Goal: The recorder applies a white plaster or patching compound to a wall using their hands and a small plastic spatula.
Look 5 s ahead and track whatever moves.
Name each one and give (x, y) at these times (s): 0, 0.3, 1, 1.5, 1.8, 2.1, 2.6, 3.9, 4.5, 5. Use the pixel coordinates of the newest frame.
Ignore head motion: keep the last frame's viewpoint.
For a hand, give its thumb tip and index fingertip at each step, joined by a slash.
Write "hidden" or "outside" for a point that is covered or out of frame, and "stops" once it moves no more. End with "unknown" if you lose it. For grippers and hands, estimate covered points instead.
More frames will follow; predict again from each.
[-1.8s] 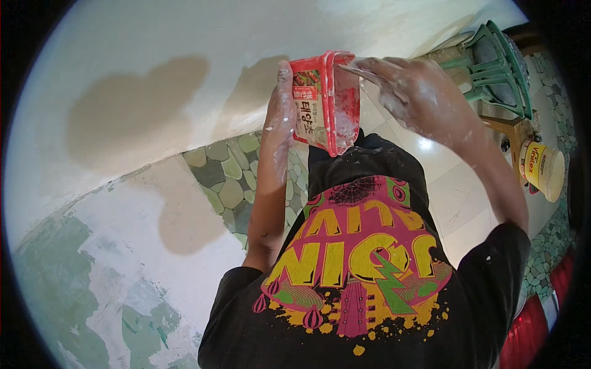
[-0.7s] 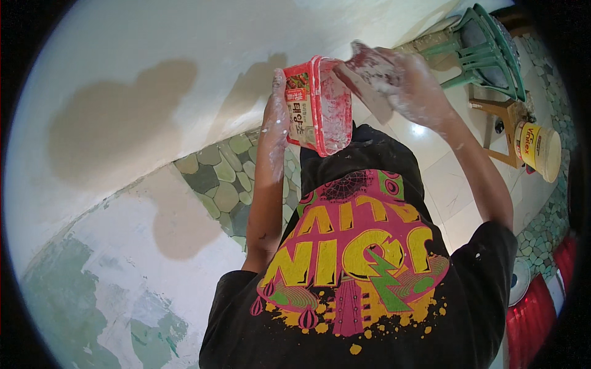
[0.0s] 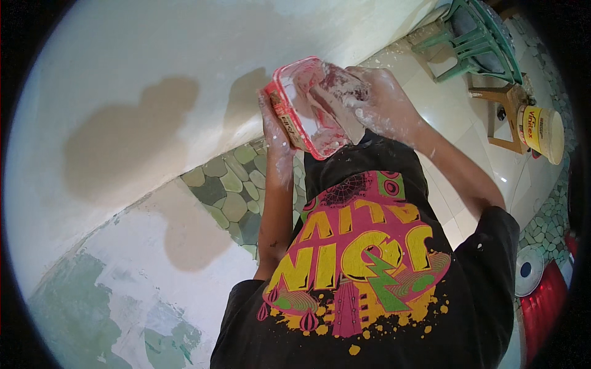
red plastic tub: (307, 107) (305, 104) (299, 106) (283, 108) (286, 114) (286, 116) (287, 115) (272, 131) (281, 139) (285, 142)
plaster-covered spatula: (338, 100) (318, 92) (309, 98) (293, 121) (302, 113) (322, 108) (299, 127) outside (280, 31) outside
left hand: (257, 92)/(285, 78) (258, 102)/(284, 77) (258, 114)/(283, 83) (249, 103)/(273, 84) (242, 102)/(266, 87) (237, 101)/(260, 92) (235, 103)/(259, 98) (239, 136)/(256, 108) (246, 149)/(263, 124) (251, 153)/(268, 128)
right hand: (350, 104)/(343, 90) (332, 96)/(327, 81) (321, 98)/(311, 81) (308, 128)/(298, 109) (317, 130)/(308, 103) (328, 118)/(324, 92) (302, 143)/(290, 128) outside (294, 49)/(272, 38) (270, 6)/outside

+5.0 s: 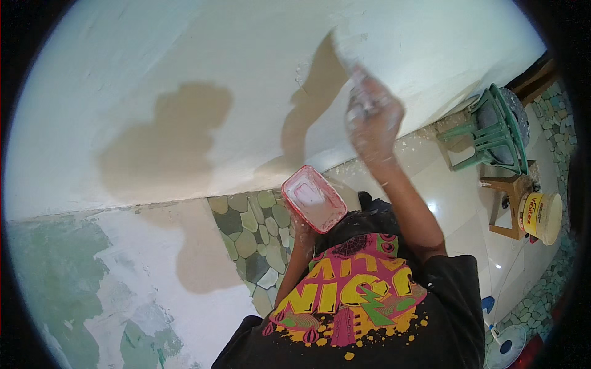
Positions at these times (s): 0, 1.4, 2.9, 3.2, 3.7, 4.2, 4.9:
plaster-covered spatula: (361, 86) (309, 111) (366, 75) (361, 109) (383, 77) (332, 102) (395, 86)
right hand: (353, 90)/(353, 71) (312, 132)/(304, 110) (372, 105)/(362, 84) (364, 127)/(354, 111) (382, 98)/(377, 73) (337, 132)/(329, 105) (392, 108)/(395, 86)

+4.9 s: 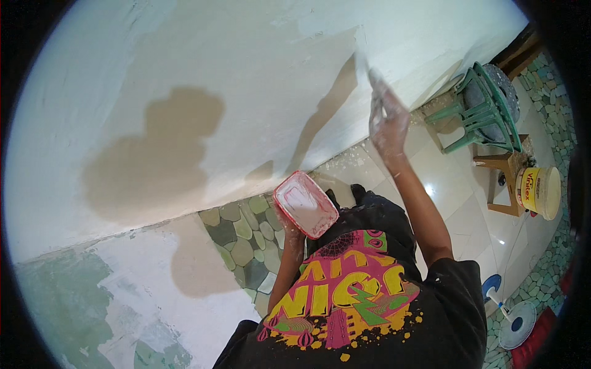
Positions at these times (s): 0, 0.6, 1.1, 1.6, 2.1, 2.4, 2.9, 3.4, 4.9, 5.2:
red plastic tub: (306, 204) (306, 204) (311, 202) (305, 206) (306, 202) (311, 206) (305, 213) (302, 206) (304, 215) (299, 217)
plaster-covered spatula: (371, 79) (304, 90) (342, 117) (342, 76) (279, 73) (316, 122) (343, 99) (373, 106) (375, 77) (291, 118)
left hand: (271, 199)/(289, 182) (272, 199)/(290, 182) (272, 201)/(289, 184) (269, 204)/(285, 188) (267, 199)/(284, 181) (273, 200)/(292, 185) (268, 207)/(284, 193) (267, 200)/(286, 186) (272, 216)/(286, 199) (268, 223)/(284, 203)
right hand: (370, 103)/(370, 79) (312, 119)/(302, 92) (345, 135)/(334, 118) (337, 89)/(339, 62) (306, 99)/(282, 71) (315, 144)/(304, 127) (348, 120)/(340, 107) (374, 121)/(368, 102) (368, 94)/(373, 77) (298, 136)/(290, 113)

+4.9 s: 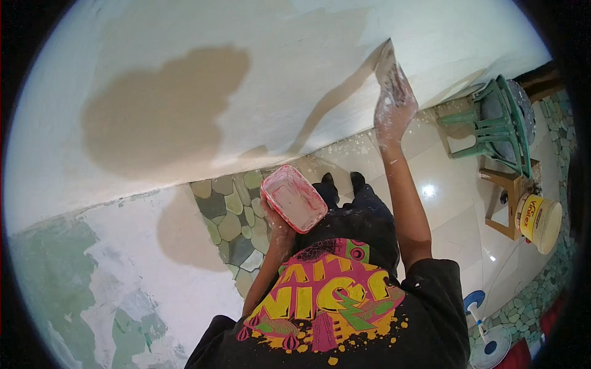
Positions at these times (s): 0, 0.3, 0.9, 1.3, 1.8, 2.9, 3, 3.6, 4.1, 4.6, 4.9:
red plastic tub: (294, 198) (289, 200) (289, 202) (284, 203) (278, 200) (241, 202) (242, 200) (240, 197) (241, 196) (253, 187) (261, 183)
plaster-covered spatula: (388, 66) (286, 99) (338, 113) (396, 71) (285, 108) (361, 79) (318, 97) (329, 100) (360, 96) (305, 130) (383, 62)
left hand: (261, 195)/(278, 179) (256, 202)/(275, 183) (258, 203)/(276, 185) (251, 203)/(268, 185) (244, 200)/(261, 182) (216, 210)/(230, 188) (217, 206)/(229, 185) (214, 200)/(229, 182) (216, 197)/(230, 180) (222, 190)/(236, 171) (234, 186)/(249, 167)
right hand: (377, 83)/(386, 66) (293, 118)/(285, 93) (341, 123)/(333, 111) (388, 84)/(393, 68) (295, 123)/(297, 104) (352, 93)/(356, 84) (321, 111)/(324, 99) (322, 115)/(321, 107) (346, 109)/(354, 93) (309, 144)/(308, 128) (378, 87)/(370, 67)

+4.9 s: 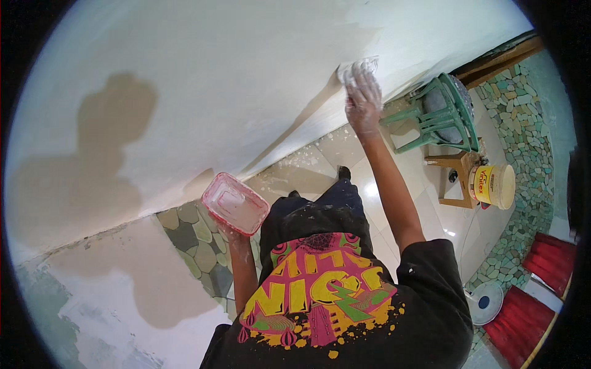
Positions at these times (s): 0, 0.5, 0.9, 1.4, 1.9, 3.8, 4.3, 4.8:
red plastic tub: (235, 204) (294, 174) (335, 150) (351, 131) (348, 133) hidden hidden (246, 188)
plaster-covered spatula: (356, 71) (352, 114) (370, 119) (361, 116) (373, 126) (329, 103) (363, 84) (340, 90)
left hand: (209, 211)/(219, 189) (260, 183)/(271, 159) (292, 154)/(308, 129) (320, 133)/(331, 115) (318, 128)/(328, 112) unknown
right hand: (350, 94)/(346, 76) (361, 120)/(357, 108) (387, 126)/(377, 114) (368, 127)/(353, 112) (384, 122)/(372, 115) (326, 115)/(322, 102) (359, 91)/(366, 82) (343, 104)/(343, 89)

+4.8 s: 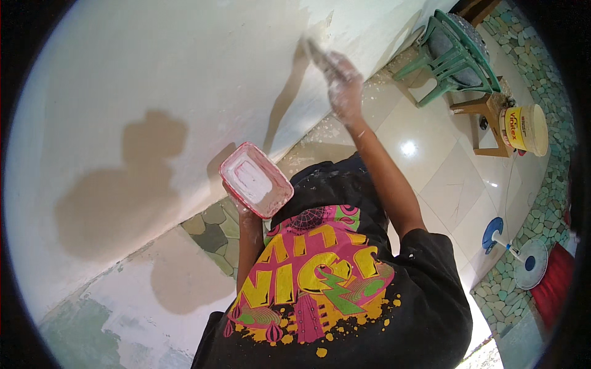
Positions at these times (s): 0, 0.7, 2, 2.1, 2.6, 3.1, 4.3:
red plastic tub: (256, 180) (251, 190) (237, 188) (235, 188) (247, 187) (248, 199) hidden
plaster-covered spatula: (319, 56) (340, 44) (293, 76) (311, 62) (299, 74) (286, 83) (336, 10)
left hand: (226, 182)/(237, 161) (225, 186)/(239, 166) (219, 199)/(237, 169) (222, 191)/(239, 168) (226, 195)/(242, 169) (228, 208)/(242, 184) unknown
right hand: (328, 70)/(322, 55) (342, 61)/(341, 50) (302, 97)/(294, 76) (324, 81)/(318, 59) (308, 94)/(298, 65) (301, 99)/(293, 73) (326, 52)/(321, 19)

